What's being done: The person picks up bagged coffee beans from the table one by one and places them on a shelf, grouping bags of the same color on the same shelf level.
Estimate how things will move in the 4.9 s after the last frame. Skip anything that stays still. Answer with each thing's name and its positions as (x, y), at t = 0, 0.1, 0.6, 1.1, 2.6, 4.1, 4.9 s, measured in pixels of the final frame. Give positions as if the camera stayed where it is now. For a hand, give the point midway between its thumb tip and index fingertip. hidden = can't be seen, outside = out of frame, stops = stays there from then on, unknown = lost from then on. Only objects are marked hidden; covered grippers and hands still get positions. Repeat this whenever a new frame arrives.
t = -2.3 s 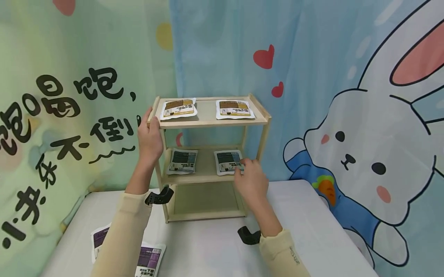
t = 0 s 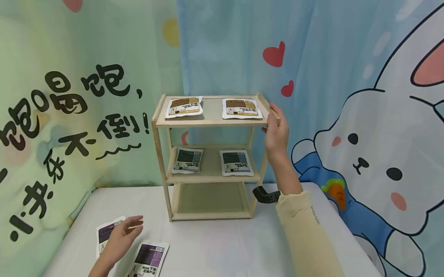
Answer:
purple and white coffee bag: (148, 260) (148, 260) (146, 259) (149, 259) (192, 213) (192, 196) (192, 198)
left hand: (164, 214) (169, 229) (173, 256) (172, 255) (211, 205) (210, 190) (209, 192)

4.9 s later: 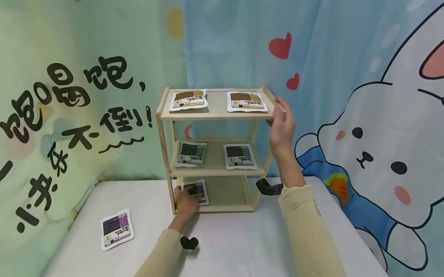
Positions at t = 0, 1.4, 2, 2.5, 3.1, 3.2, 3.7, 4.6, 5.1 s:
purple and white coffee bag: (117, 229) (117, 229) (118, 228) (116, 228) (121, 228) (122, 228) (146, 230) (199, 227) (215, 218)
left hand: (212, 186) (152, 206) (138, 213) (138, 218) (142, 218) (143, 218) (167, 218) (216, 220) (231, 210)

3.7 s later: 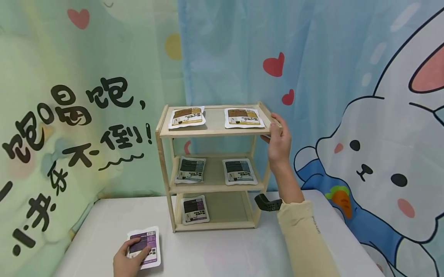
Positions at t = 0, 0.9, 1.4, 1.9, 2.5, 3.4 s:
purple and white coffee bag: (144, 248) (198, 244) (214, 233) (224, 219) (232, 208) hidden
left hand: (165, 234) (216, 236) (231, 225) (242, 212) (248, 202) unknown

